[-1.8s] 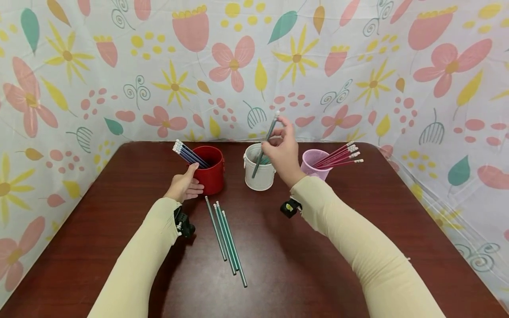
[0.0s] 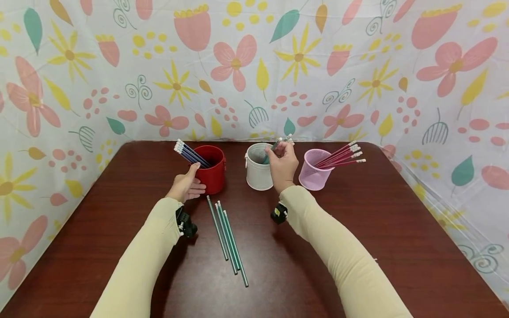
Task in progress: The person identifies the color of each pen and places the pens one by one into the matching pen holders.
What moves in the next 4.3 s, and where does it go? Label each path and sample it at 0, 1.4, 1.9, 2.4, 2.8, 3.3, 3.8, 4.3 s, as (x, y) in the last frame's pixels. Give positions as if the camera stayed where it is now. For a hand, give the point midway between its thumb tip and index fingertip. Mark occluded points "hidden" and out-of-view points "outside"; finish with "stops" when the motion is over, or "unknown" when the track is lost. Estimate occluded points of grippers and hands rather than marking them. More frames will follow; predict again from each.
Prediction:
green pencil: (272, 151) (278, 159) stops
green pencil: (236, 248) (236, 248) (236, 248) (237, 248) (244, 238) (260, 208) (287, 137) (305, 93)
right hand: (280, 148) (281, 166) (243, 227) (243, 231) (244, 226) (266, 198) (298, 130) (322, 81)

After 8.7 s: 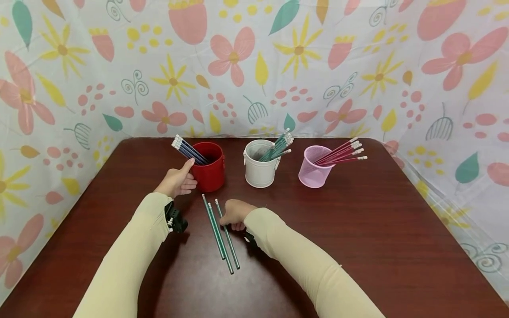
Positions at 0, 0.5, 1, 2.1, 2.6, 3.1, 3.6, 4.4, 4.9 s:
green pencil: (227, 233) (227, 203) (243, 132) (268, 131) (268, 140) (269, 149) stops
green pencil: (220, 238) (220, 238) (220, 238) (220, 238) (220, 238) (220, 238) (220, 238) (220, 240) (227, 230)
right hand: (234, 225) (235, 199) (249, 133) (276, 128) (275, 139) (275, 146) (270, 144) (225, 226) (230, 216)

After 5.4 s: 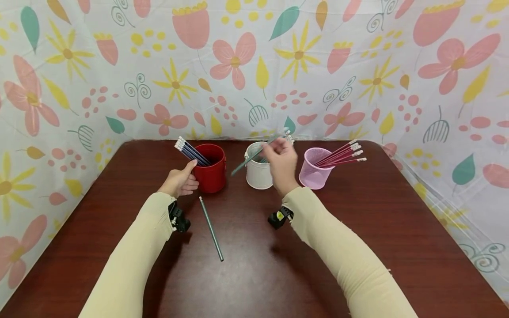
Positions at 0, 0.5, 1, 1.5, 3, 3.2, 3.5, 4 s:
green pencil: (258, 154) (287, 151) (294, 145) (286, 151) (280, 155) stops
right hand: (272, 146) (304, 142) (312, 139) (298, 148) (255, 182) (228, 216) (217, 235) unknown

